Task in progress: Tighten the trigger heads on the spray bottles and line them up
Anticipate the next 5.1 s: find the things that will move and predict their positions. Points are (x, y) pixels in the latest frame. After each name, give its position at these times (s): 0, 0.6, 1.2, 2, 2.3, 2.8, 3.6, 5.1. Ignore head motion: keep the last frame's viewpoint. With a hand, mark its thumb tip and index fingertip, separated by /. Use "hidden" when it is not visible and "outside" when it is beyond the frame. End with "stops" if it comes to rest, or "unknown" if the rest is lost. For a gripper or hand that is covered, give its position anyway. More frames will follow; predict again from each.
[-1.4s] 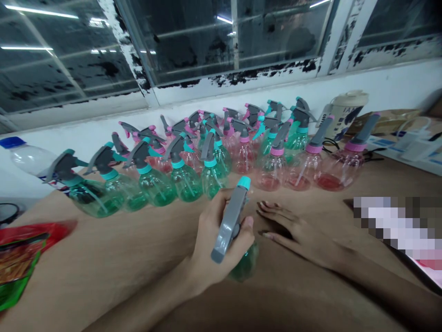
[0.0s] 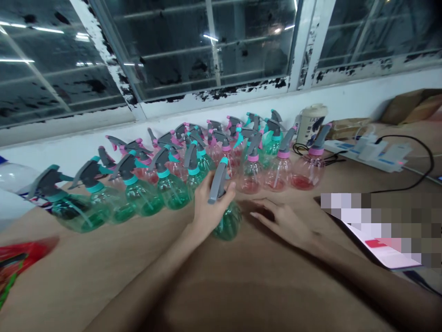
green spray bottle with grey trigger: (223, 201) (225, 173) stops
pink spray bottle with grey trigger: (253, 166) (253, 166) (251, 166) (255, 205) (243, 254) (228, 250) (228, 235) hidden
left hand: (232, 185)/(228, 174) (233, 157)/(230, 156) (233, 151)/(224, 143) (249, 212)/(229, 176) (270, 238)/(256, 194) (244, 226)/(244, 204) (240, 216)/(243, 209) unknown
right hand: (257, 213)/(251, 203) (264, 179)/(267, 167) (244, 168)/(255, 161) (252, 215)/(258, 199) (236, 284)/(247, 239) (238, 284)/(232, 231) (255, 212)/(251, 197) (258, 216)/(255, 199)

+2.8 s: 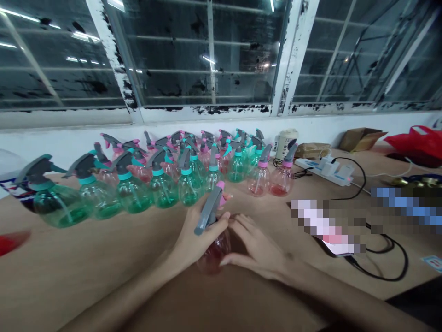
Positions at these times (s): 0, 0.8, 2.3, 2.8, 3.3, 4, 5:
pink spray bottle with grey trigger: (213, 233) (215, 220) hidden (213, 218) stops
right hand: (219, 262)/(217, 222) (238, 213)/(236, 201) (240, 216)/(239, 202) unknown

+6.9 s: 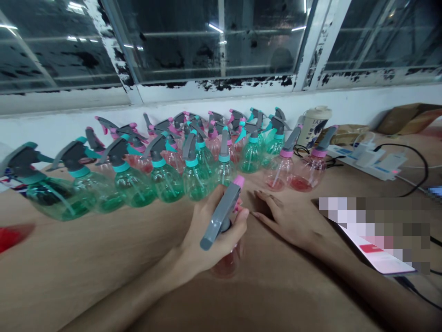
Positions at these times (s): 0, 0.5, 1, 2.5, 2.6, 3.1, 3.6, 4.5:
pink spray bottle with grey trigger: (224, 231) (239, 205) (250, 187) (251, 161) (252, 161) (254, 165) stops
pink spray bottle with grey trigger: (282, 163) (282, 163) (282, 163) (283, 166) (287, 168) (295, 189) (286, 218) (229, 237)
right hand: (256, 213)/(257, 193) (257, 214)/(256, 194) (277, 190)/(273, 187) (277, 170)/(289, 161) (279, 174)/(291, 165) (284, 198)/(299, 183) (268, 235)/(287, 216) (264, 210)/(259, 204)

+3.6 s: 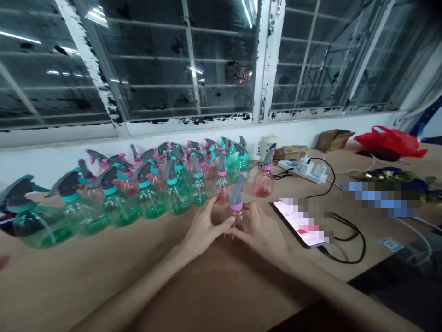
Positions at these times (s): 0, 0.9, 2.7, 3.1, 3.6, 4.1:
pink spray bottle with grey trigger: (237, 214) (198, 230) hidden (198, 224) (198, 223) hidden
left hand: (231, 217)/(222, 194) (205, 216)/(208, 209) unknown
right hand: (228, 229)/(244, 216) (232, 216)/(230, 212) (235, 216)/(235, 205) (235, 216)/(235, 203) (236, 217)/(236, 206) (237, 219)/(236, 206)

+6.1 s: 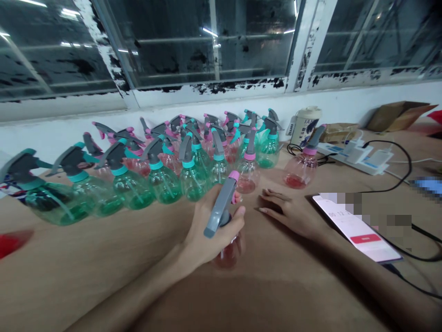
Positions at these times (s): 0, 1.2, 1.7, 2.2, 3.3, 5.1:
pink spray bottle with grey trigger: (225, 224) hidden (225, 226) (226, 227) (268, 206) (275, 163)
pink spray bottle with grey trigger: (304, 161) (304, 161) (304, 161) (304, 161) (304, 161) (321, 153)
right hand: (263, 209)/(259, 198) (262, 210)/(260, 196) (262, 210)/(261, 196) (262, 210)/(258, 197) (267, 228)/(271, 199) (309, 151)/(316, 146)

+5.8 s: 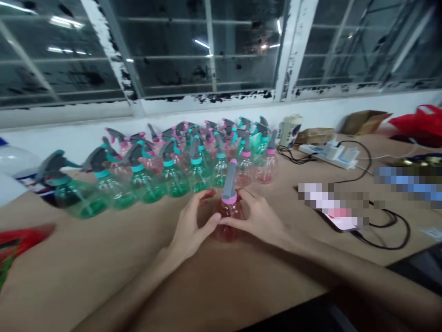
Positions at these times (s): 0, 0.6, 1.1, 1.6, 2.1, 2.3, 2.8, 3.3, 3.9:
pink spray bottle with grey trigger: (229, 207) (198, 215) (199, 205) (199, 201) stops
left hand: (218, 213)/(213, 194) (214, 195)/(210, 184) (214, 194)/(215, 194) (218, 194)/(216, 194) (216, 196)/(218, 187) (217, 196)/(218, 189) (220, 196)/(215, 202) unknown
right hand: (222, 221)/(227, 200) (193, 249)/(200, 205) (233, 218)/(231, 200) (236, 221)/(230, 200) (237, 222)/(232, 199) stops

